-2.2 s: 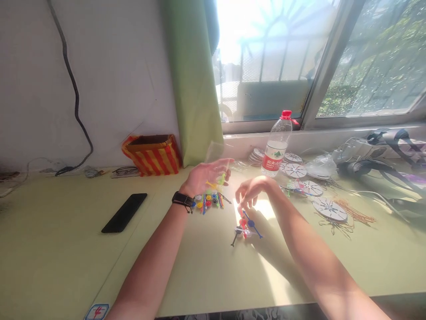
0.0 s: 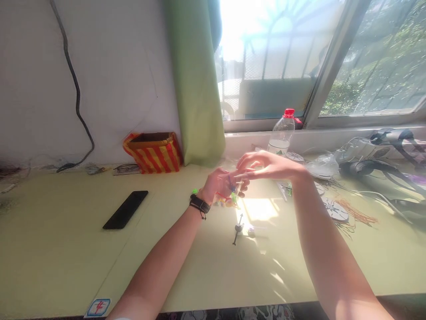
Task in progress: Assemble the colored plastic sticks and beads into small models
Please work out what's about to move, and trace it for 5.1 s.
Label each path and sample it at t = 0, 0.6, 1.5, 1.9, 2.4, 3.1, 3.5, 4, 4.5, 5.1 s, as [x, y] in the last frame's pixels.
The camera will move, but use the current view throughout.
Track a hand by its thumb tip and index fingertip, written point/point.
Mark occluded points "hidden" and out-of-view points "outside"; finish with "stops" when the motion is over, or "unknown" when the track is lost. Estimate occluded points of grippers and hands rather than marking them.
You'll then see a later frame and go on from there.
clear plastic bag: [230, 186] [236, 187] [235, 169] [228, 162] [222, 158] [217, 164] [218, 167] [224, 183] [233, 186] [232, 181]
bunch of blue and red stick-and-bead models: [232, 187] [233, 183] [236, 178] [227, 171] hidden hidden hidden hidden hidden hidden
white stick-and-bead model: [252, 232] [252, 232] [252, 232] [252, 232] [252, 232] [252, 232] [246, 220] [255, 195] [251, 162] hidden
left hand: [228, 171]/[249, 171] [236, 185]/[243, 176] [239, 170]/[240, 174] [228, 163]/[229, 169] [223, 162]/[220, 166] [221, 151]/[221, 156] [222, 148]/[223, 157] [229, 174]/[233, 170] [236, 181]/[241, 179] [229, 172]/[240, 166]
right hand: [244, 181]/[241, 178] [242, 172]/[244, 173] [244, 158]/[246, 158] [243, 157]/[247, 167] [243, 246]/[233, 234] [249, 231]/[240, 222] [253, 217]/[245, 214] [263, 188]/[263, 188] [259, 162]/[259, 160] [240, 175]/[239, 172]

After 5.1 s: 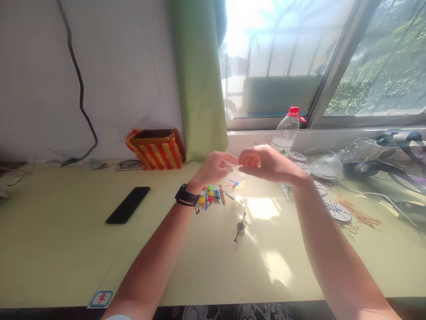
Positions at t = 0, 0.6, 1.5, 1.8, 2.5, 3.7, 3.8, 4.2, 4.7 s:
clear plastic bag: [234, 179] [230, 177] [228, 179] [229, 182] [238, 198] [235, 217] [235, 220] [236, 220] [233, 216]
black stick-and-bead model: [240, 226] [244, 225] [244, 154] [230, 176] [239, 202] [239, 214] hidden hidden hidden
left hand: [231, 170]/[242, 164] [223, 166]/[233, 163] [225, 171]/[234, 167] [228, 168]/[238, 164] [229, 187]/[226, 189] [245, 226]/[244, 212] [246, 227]/[245, 217] [247, 226]/[246, 215] [241, 214]/[239, 211]
right hand: [242, 172]/[242, 170] [245, 234]/[240, 231] [256, 146]/[255, 145] [231, 169]/[231, 172] [244, 181]/[244, 184] [246, 210]/[240, 200] [245, 211]/[239, 203] [240, 216]/[246, 218] [243, 198]/[245, 182]

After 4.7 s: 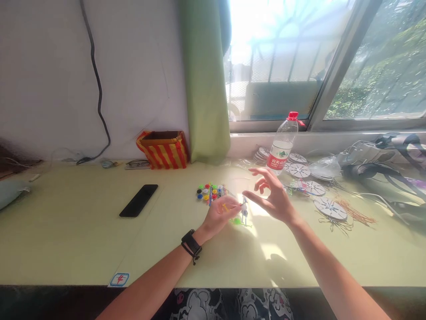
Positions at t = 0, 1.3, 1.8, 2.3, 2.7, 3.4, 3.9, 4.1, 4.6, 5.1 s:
bunch of blue and red stick-and-bead models: hidden [237, 221] [233, 215] [234, 217] [245, 219] [243, 217] [244, 215] [242, 216] stops
left hand: [243, 209]/[241, 207] [230, 196]/[230, 199] [224, 190]/[224, 195] [223, 190]/[224, 193] [231, 196]/[231, 197] [223, 194]/[225, 192] [229, 196]/[228, 191] [227, 195]/[226, 194] [228, 196]/[227, 190] [225, 196]/[225, 196]
right hand: [245, 194]/[247, 180] [243, 203]/[242, 202] [239, 199]/[239, 199] [240, 199]/[243, 201] [243, 200]/[245, 202] [248, 194]/[246, 196] [243, 195]/[242, 189] [244, 195]/[243, 192] [243, 196]/[242, 190] [243, 197]/[243, 196]

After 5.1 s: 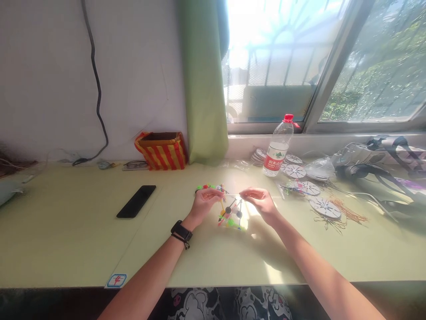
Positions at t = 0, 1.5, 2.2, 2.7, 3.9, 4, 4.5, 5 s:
clear plastic bag: [232, 212] [236, 219] [265, 190] [269, 187] stops
black plastic stick: hidden [229, 193] [229, 193] [229, 193] [229, 193] [228, 191] [238, 190] [245, 187]
left hand: [223, 196]/[223, 196] [230, 202]/[227, 202] [217, 189]/[214, 192] [208, 186]/[207, 189] [227, 202]/[224, 186] [227, 203]/[225, 187] [235, 211]/[235, 192] [228, 204]/[226, 190]
right hand: [241, 197]/[240, 196] [241, 203]/[240, 206] [258, 193]/[255, 195] [257, 198]/[259, 199] [233, 205]/[229, 207] [233, 205]/[232, 207] [240, 199]/[244, 203] [243, 197]/[242, 195]

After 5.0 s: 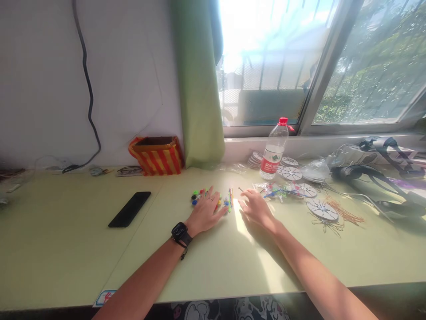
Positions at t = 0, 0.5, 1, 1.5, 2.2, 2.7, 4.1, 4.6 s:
black bead: hidden hidden hidden hidden [233, 224] [230, 216] stops
black plastic stick: [242, 191] [242, 190] [242, 190] [242, 190] [245, 187] [236, 208] [237, 213] [234, 214]
blue bead: [226, 203] [226, 203] [226, 203] [226, 203] [238, 220] [232, 204] stops
left hand: [226, 209]/[224, 195] [225, 211]/[226, 205] [227, 214]/[231, 212] [225, 207]/[230, 203] [236, 231]/[233, 226] [232, 221]/[230, 218] [235, 223]/[236, 214] [232, 221]/[232, 216]
right hand: [240, 201]/[240, 199] [238, 205]/[236, 202] [239, 203]/[236, 202] [249, 195]/[248, 193] [252, 193]/[250, 193] [236, 202]/[232, 203] [235, 219]/[238, 214] [235, 217]/[236, 215]

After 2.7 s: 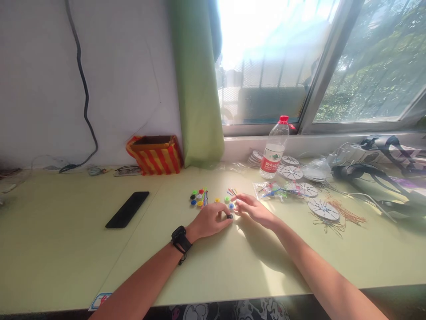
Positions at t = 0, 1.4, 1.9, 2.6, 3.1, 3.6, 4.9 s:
black bead: [230, 216] [231, 215] [230, 214] [228, 208] [228, 206] [227, 206] hidden
black plastic stick: [236, 208] [237, 214] [234, 215] [229, 211] [229, 208] [227, 208] [231, 223]
left hand: [232, 221]/[230, 219] [235, 223]/[236, 214] [232, 221]/[232, 216] [229, 209]/[229, 205] [228, 206]/[227, 202] [228, 207]/[228, 203] [217, 199]/[220, 195]
right hand: [236, 202]/[232, 203] [235, 220]/[238, 214] [235, 218]/[236, 216] [240, 199]/[236, 192] [239, 197]/[248, 214] [235, 201]/[239, 210] [239, 230]/[242, 233]

